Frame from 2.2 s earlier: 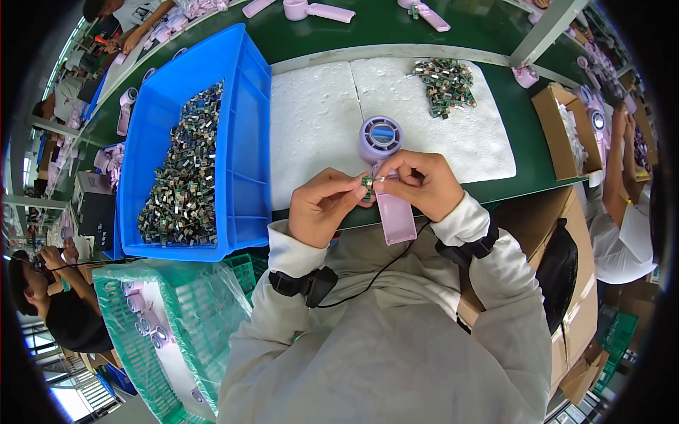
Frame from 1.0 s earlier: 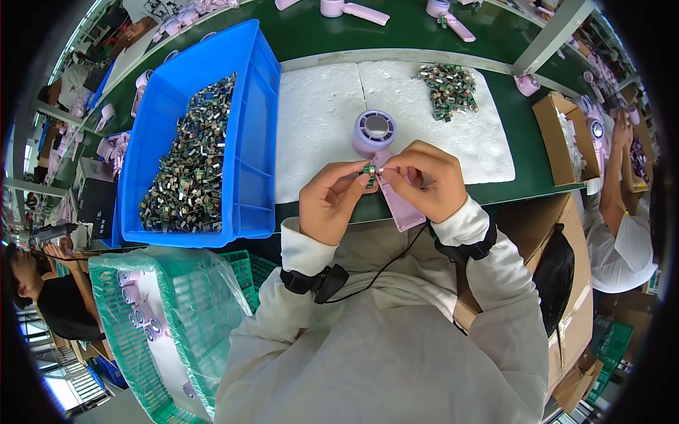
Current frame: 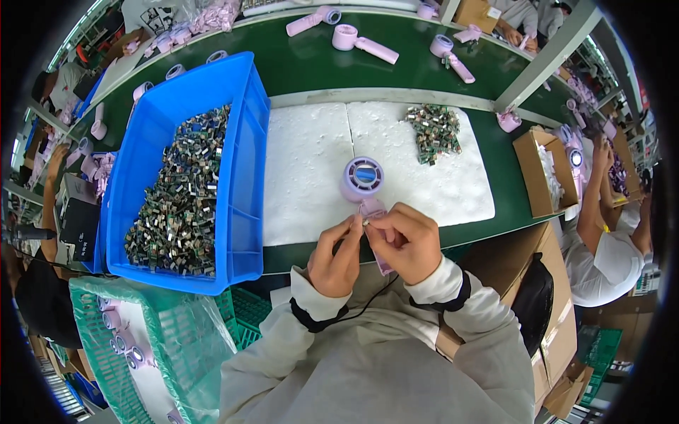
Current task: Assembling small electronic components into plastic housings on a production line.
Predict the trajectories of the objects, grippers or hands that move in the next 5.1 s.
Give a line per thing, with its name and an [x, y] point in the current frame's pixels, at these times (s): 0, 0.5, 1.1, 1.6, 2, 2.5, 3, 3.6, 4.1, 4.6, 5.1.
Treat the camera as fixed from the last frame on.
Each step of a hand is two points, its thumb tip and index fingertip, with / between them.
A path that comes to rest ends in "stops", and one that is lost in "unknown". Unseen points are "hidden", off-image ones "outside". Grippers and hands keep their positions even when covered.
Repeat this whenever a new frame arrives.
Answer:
pink handheld fan housing: [371, 210] [420, 165] [442, 25] [445, 24] [445, 24] [445, 24] [445, 24] [445, 24] [445, 24] hidden hidden
pink handheld fan housing: [361, 43] [361, 43] [361, 43] [380, 26] [324, 100] [361, 198] [364, 198] [360, 197] [369, 210] [374, 213] [376, 217]
small green circuit board: [364, 222] [418, 173] hidden hidden hidden hidden hidden hidden hidden hidden hidden
small green circuit board: hidden hidden hidden hidden [316, 195] [339, 216] [363, 237] [360, 234] [337, 221] [346, 217] [351, 225]
left hand: [353, 236]/[359, 218] [360, 176]/[354, 148] [413, 140]/[421, 127] [352, 168]/[362, 151] [324, 199]/[320, 187] [305, 212]/[308, 195] [361, 246]/[366, 230] [357, 244]/[360, 228] [336, 230]/[335, 215] [339, 227]/[342, 205] [340, 236]/[348, 216]
right hand: [371, 235]/[374, 228] [439, 177]/[436, 168] [436, 34]/[438, 30] [399, 67]/[408, 63] [407, 149]/[403, 156] [374, 210]/[372, 194] [377, 214]/[358, 206] [370, 208]/[360, 199] [361, 220]/[359, 211] [363, 225]/[362, 217] [363, 234]/[364, 224]

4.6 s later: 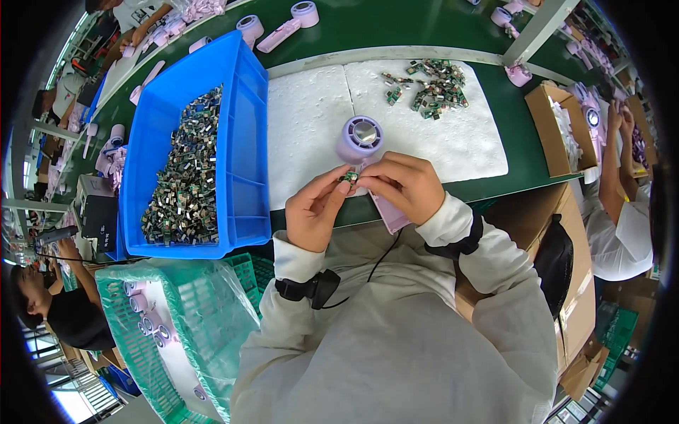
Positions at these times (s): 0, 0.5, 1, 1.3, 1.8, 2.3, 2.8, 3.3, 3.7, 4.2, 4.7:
pink handheld fan housing: [371, 170] [375, 174] [372, 176] [368, 173] [372, 171] [372, 172] [373, 170] [373, 164] [423, 160] [475, 24] [470, 4]
pink handheld fan housing: [290, 26] [290, 26] [290, 26] [290, 26] [290, 26] [290, 26] [290, 26] [290, 26] [290, 26] [290, 26] [326, 5]
small green circuit board: [350, 177] [356, 184] [355, 184] [347, 178] [347, 177] [350, 177] [356, 182] [359, 172] [422, 150] hidden hidden
left hand: [345, 188]/[346, 165] [346, 196]/[351, 176] [347, 197]/[353, 179] [340, 187]/[343, 170] [341, 186]/[344, 169] [344, 186]/[347, 169] [350, 193]/[352, 174] [353, 191]/[355, 169] [376, 121]/[370, 100] [397, 131]/[397, 122] [364, 178]/[359, 162]
right hand: [368, 184]/[366, 176] [368, 193]/[368, 183] [366, 193]/[369, 181] [377, 199]/[368, 186] [377, 193]/[368, 182] [367, 197]/[362, 188] [373, 183]/[371, 176] [371, 186]/[370, 177] [431, 147]/[430, 139] [476, 19]/[473, 16] [395, 26]/[400, 32]

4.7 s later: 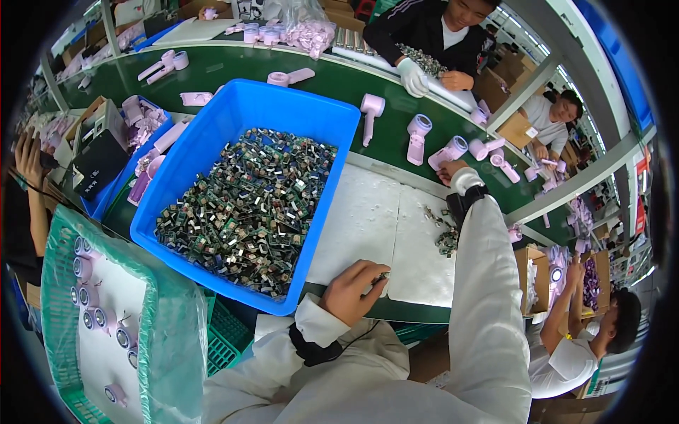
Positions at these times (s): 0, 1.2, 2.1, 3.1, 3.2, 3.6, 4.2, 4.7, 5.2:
pink handheld fan housing: [449, 154] [392, 321] [418, 290] [423, 298] stops
small green circuit board: [380, 279] [383, 293] [363, 258] [378, 285] [377, 286] [375, 288] [371, 273] [374, 273] [385, 282]
left hand: [384, 283]/[388, 270] [387, 302]/[396, 285] [366, 269]/[369, 253] [368, 288]/[379, 276] [368, 289]/[380, 278] [366, 290]/[378, 281] [368, 276]/[375, 264] [369, 278]/[377, 265] [371, 287]/[383, 274]
right hand: [439, 158]/[440, 165] [394, 280]/[390, 269] [382, 277]/[382, 269] [386, 295]/[384, 288] [385, 295]/[385, 288] [385, 293]/[387, 286] [387, 302]/[386, 290] [391, 289]/[391, 280] [395, 290]/[399, 283]

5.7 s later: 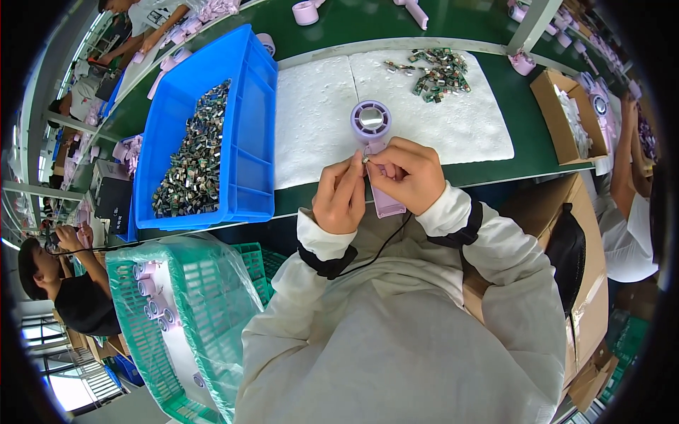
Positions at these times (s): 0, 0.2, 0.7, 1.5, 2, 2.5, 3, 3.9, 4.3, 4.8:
pink handheld fan housing: [379, 155] [379, 150] [475, 18] [502, 5] stops
pink handheld fan housing: [414, 11] [414, 11] [414, 11] [441, 1] [357, 80] [369, 132] [387, 146] [392, 153] [393, 153] [388, 160]
small green circuit board: hidden hidden hidden hidden [312, 155] [338, 169] [370, 185] [365, 157] [371, 159] [373, 168]
left hand: [356, 175]/[360, 153] [365, 168]/[363, 142] [425, 107]/[421, 95] [333, 163]/[334, 139] [315, 162]/[310, 142] [338, 177]/[337, 156] [374, 191]/[374, 170] [358, 166]/[359, 145] [361, 169]/[367, 150] [364, 176]/[372, 162]
right hand: [372, 172]/[373, 162] [384, 159]/[385, 151] [489, 6]/[483, 13] [461, 26]/[467, 15] [423, 123]/[410, 111] [382, 157]/[370, 144] [388, 162]/[380, 154] [382, 169]/[381, 158] stops

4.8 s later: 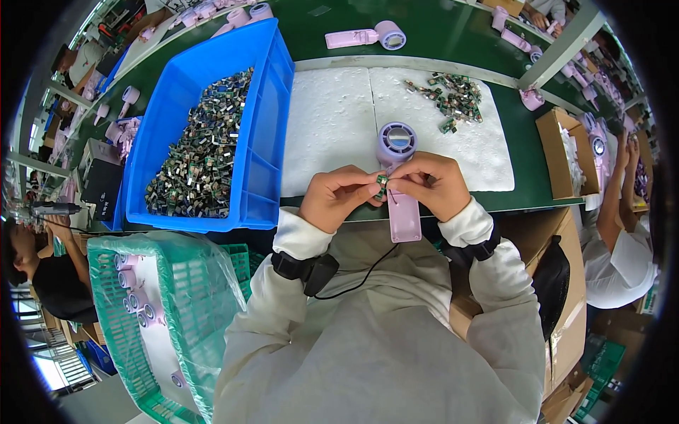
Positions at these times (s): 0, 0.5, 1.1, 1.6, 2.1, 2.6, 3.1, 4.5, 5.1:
pink handheld fan housing: [400, 180] [402, 177] [417, 175] [438, 179] [432, 180] [427, 184] [423, 169] [527, 39] [527, 39]
pink handheld fan housing: [367, 37] [367, 37] [367, 37] [367, 37] [367, 37] [367, 37] [367, 37] [468, 53] [418, 137]
small green circuit board: [382, 185] [379, 173] [375, 172] [371, 167] [384, 172] [383, 175] [386, 168] hidden hidden
left hand: [372, 193]/[382, 180] [372, 179]/[378, 161] [369, 180]/[374, 164] [363, 179]/[368, 162] [376, 181]/[381, 164] [373, 186]/[378, 166] [374, 188]/[381, 166] [411, 121]/[412, 117] [335, 147]/[330, 138]
right hand: [395, 188]/[394, 180] [401, 203]/[409, 193] [390, 195]/[390, 184] [381, 194]/[377, 183] [397, 174]/[405, 159] [397, 181]/[410, 171] [394, 179]/[413, 177] [472, 53]/[483, 41] [427, 118]/[429, 96]

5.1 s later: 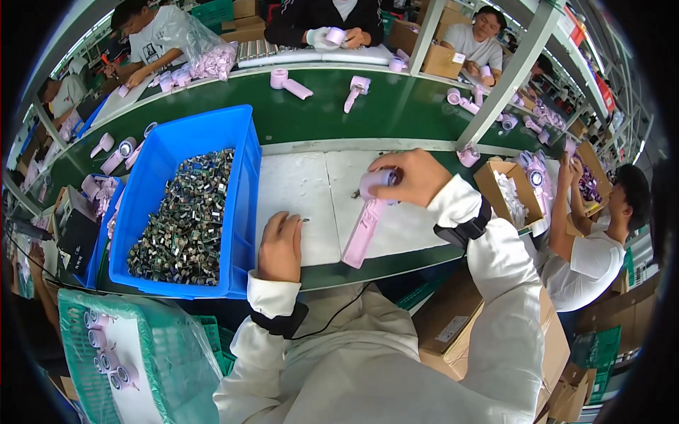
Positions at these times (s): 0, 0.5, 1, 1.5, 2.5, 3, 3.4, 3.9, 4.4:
pink handheld fan housing: [369, 212] [378, 236] [389, 234] [391, 232] [386, 243] [376, 244] [372, 245] [379, 245] [389, 244]
small green circuit board: [304, 220] [324, 244] [336, 252] [331, 234] [354, 241] [363, 249] [368, 244] [353, 240] [353, 243]
left hand: [299, 225]/[294, 217] [319, 248]/[321, 239] [337, 262]/[337, 249] [331, 237]/[329, 222] [349, 249]/[352, 233] [360, 255]/[363, 241] [358, 255]/[362, 239] [356, 248]/[351, 229] [348, 252]/[353, 227]
right hand: [376, 194]/[377, 174] [367, 246]/[366, 232] [348, 240]/[349, 234] [350, 245]/[350, 238] [366, 245]/[365, 240] [375, 248]/[374, 241] [371, 248]/[370, 240] [372, 246]/[373, 238] [367, 248]/[368, 239]

